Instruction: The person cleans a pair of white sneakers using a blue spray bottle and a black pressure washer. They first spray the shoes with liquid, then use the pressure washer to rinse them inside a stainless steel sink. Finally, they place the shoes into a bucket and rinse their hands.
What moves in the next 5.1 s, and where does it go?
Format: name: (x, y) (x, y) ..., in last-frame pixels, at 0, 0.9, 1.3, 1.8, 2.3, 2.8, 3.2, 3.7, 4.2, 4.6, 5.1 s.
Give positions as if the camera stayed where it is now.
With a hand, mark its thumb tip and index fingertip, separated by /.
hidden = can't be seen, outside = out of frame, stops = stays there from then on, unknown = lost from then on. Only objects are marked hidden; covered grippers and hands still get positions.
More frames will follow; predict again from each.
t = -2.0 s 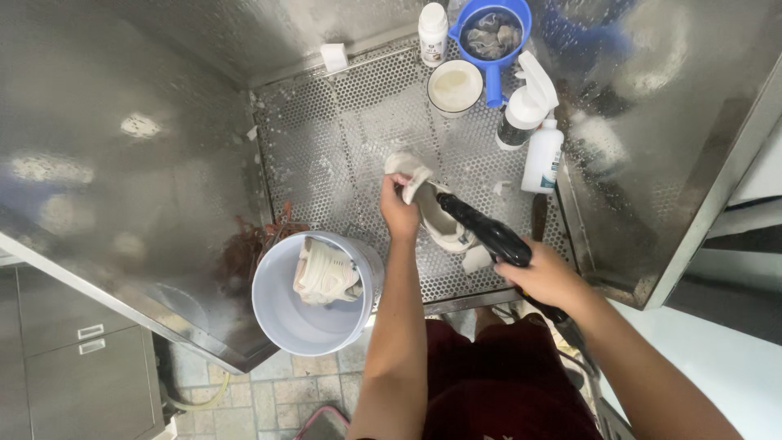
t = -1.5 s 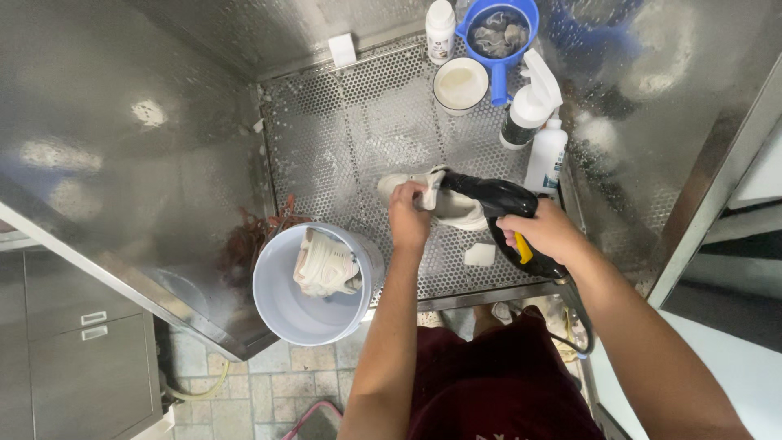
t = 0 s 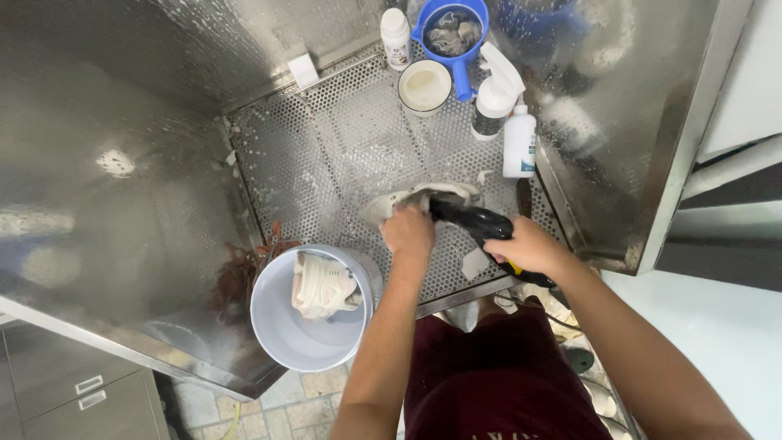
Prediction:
white sneaker: (409, 205) (415, 213) (428, 208) (429, 206) (433, 201) (433, 191) (433, 195) (433, 194) (431, 194) (421, 203) (429, 193)
black pressure washer gun: (481, 225) (467, 200) (468, 201) (472, 198) (470, 200) (471, 200) (471, 199) (470, 199) (541, 176) (472, 155) (459, 161)
left hand: (424, 215)/(415, 214) (440, 230)/(408, 204) (444, 227)/(414, 189) (443, 229)/(414, 191) (444, 229)/(416, 192) (443, 230)/(414, 192) (443, 230)/(415, 191) (443, 231)/(415, 192) (438, 206)/(398, 199) (386, 196)/(423, 177) (388, 262)/(352, 220)
right hand: (488, 245)/(491, 246) (473, 221)/(479, 221) (472, 217)/(481, 218) (474, 213)/(481, 219) (474, 214)/(485, 216) (471, 215)/(484, 214) (472, 215)/(487, 212) (471, 217)/(482, 217) (529, 208)/(526, 186) (462, 161)/(465, 149) (431, 186)/(424, 138)

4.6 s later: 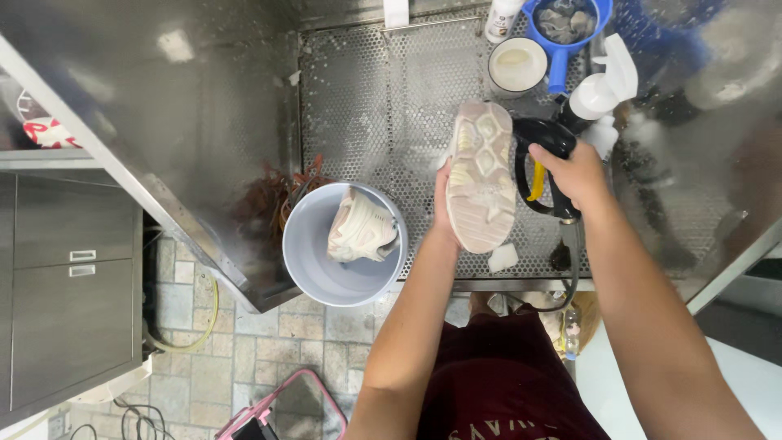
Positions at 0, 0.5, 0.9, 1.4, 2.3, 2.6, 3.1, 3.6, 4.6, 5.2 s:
white sneaker: (480, 177) (500, 167) (447, 177) (336, 236) (345, 247) (353, 251) (374, 239) (409, 279) (192, 332) (32, 197)
white sneaker: (362, 226) (362, 226) (363, 230) (328, 237) (344, 247) (353, 259) (341, 251) (409, 299) (231, 356) (92, 240)
pale blue plastic bucket: (345, 244) (345, 244) (345, 244) (345, 244) (345, 244) (345, 244) (345, 244) (387, 298) (184, 358) (34, 222)
black pressure washer gun: (545, 147) (530, 149) (518, 151) (518, 151) (518, 151) (518, 151) (518, 151) (518, 151) hidden hidden
left hand: (448, 159)/(491, 153) (447, 219)/(421, 167) (346, 261)/(336, 211) (325, 274)/(295, 228) (352, 283)/(295, 235) (350, 294)/(299, 236) (342, 293)/(282, 227) (309, 344)/(287, 310) (136, 377)/(139, 361) (9, 258)/(16, 245)
right hand: (535, 150)/(540, 139) (508, 160)/(516, 110) (452, 207)/(460, 132) (361, 274)/(318, 172) (349, 280)/(361, 227) (364, 281)/(353, 225) (376, 274)/(405, 210) (453, 308)/(456, 272) (210, 351)/(228, 322) (30, 214)/(63, 196)

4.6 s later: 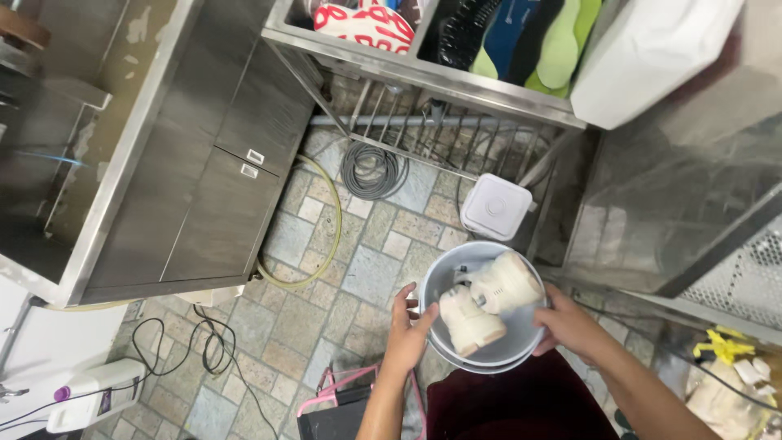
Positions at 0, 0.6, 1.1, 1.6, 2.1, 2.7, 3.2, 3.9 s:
white sneaker: (506, 282) (379, 80) outside outside outside outside outside outside
white sneaker: (469, 320) (350, 118) (263, 22) outside outside outside outside outside
pale blue plastic bucket: (483, 307) (363, 98) (273, 7) outside outside outside outside outside
left hand: (435, 308)/(422, 291) (324, 134)/(323, 124) (230, 19)/(237, 19) outside outside outside outside (65, 12)/(77, 17)
right hand: (531, 312)/(529, 286) (403, 95)/(410, 90) outside outside outside outside outside outside

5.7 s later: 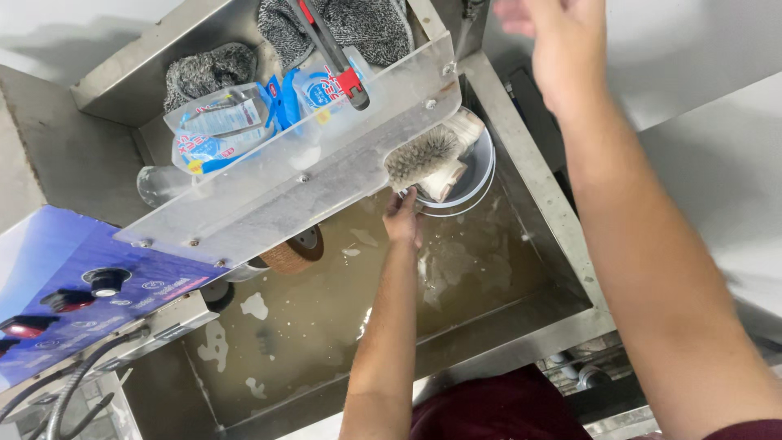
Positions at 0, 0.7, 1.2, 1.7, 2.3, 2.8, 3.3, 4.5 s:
white sneaker: (440, 180) (428, 187) (428, 185) (427, 187) (428, 188) (427, 188) (427, 189) (419, 193)
pale blue plastic bucket: (455, 171) (427, 177) (424, 179) (422, 180) (423, 181) (424, 180) (423, 182) (422, 188)
left hand: (412, 189)/(406, 184) (429, 209)/(422, 206) (419, 212)/(402, 210) (402, 212)/(372, 200) (403, 214)/(377, 206) (402, 213)/(374, 207) (396, 215)/(372, 208) (357, 270)/(329, 266)
right hand: (530, 12)/(526, 11) (466, 175)/(479, 143) (465, 169)/(472, 142) (463, 166)/(467, 147) (462, 161)/(466, 145) (462, 163)/(475, 148) (466, 168)/(478, 156) (471, 223)/(482, 207)

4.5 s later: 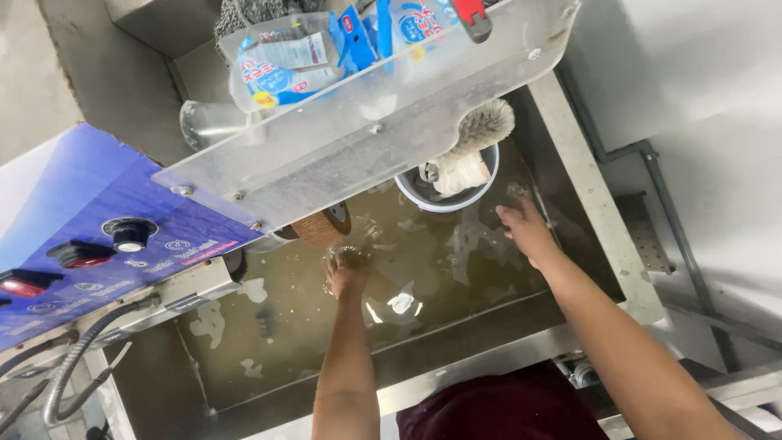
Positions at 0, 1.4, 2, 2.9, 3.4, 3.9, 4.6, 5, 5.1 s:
left hand: (369, 254)/(339, 249) (338, 268)/(322, 262) (324, 295)/(305, 286) (328, 303)/(310, 291) (323, 298)/(311, 290) (322, 298)/(314, 292) (326, 301)/(312, 290) stops
right hand: (499, 210)/(509, 195) (479, 189)/(480, 182) (481, 188)/(484, 184) (479, 188)/(481, 184) stops

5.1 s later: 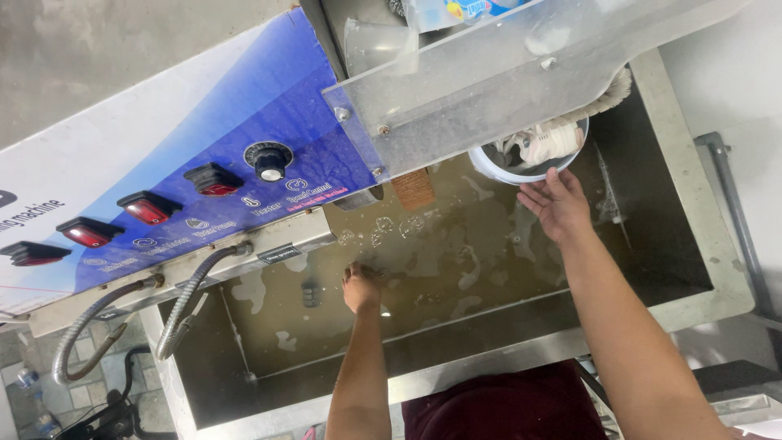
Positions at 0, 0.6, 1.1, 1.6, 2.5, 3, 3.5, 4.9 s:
round metal drain stopper: hidden (382, 239) (429, 212) stops
left hand: (379, 273)/(358, 262) (403, 251)/(385, 233) (514, 178)/(480, 164) (513, 191)/(472, 167) (405, 236)/(447, 221) (385, 250)/(425, 233) (398, 242)/(426, 232) unknown
right hand: (553, 168)/(551, 166) (551, 169)/(550, 168) (764, 23)/outside outside (543, 196)/(534, 176) (538, 202)/(539, 172) (539, 202)/(541, 169) (538, 205)/(537, 176)

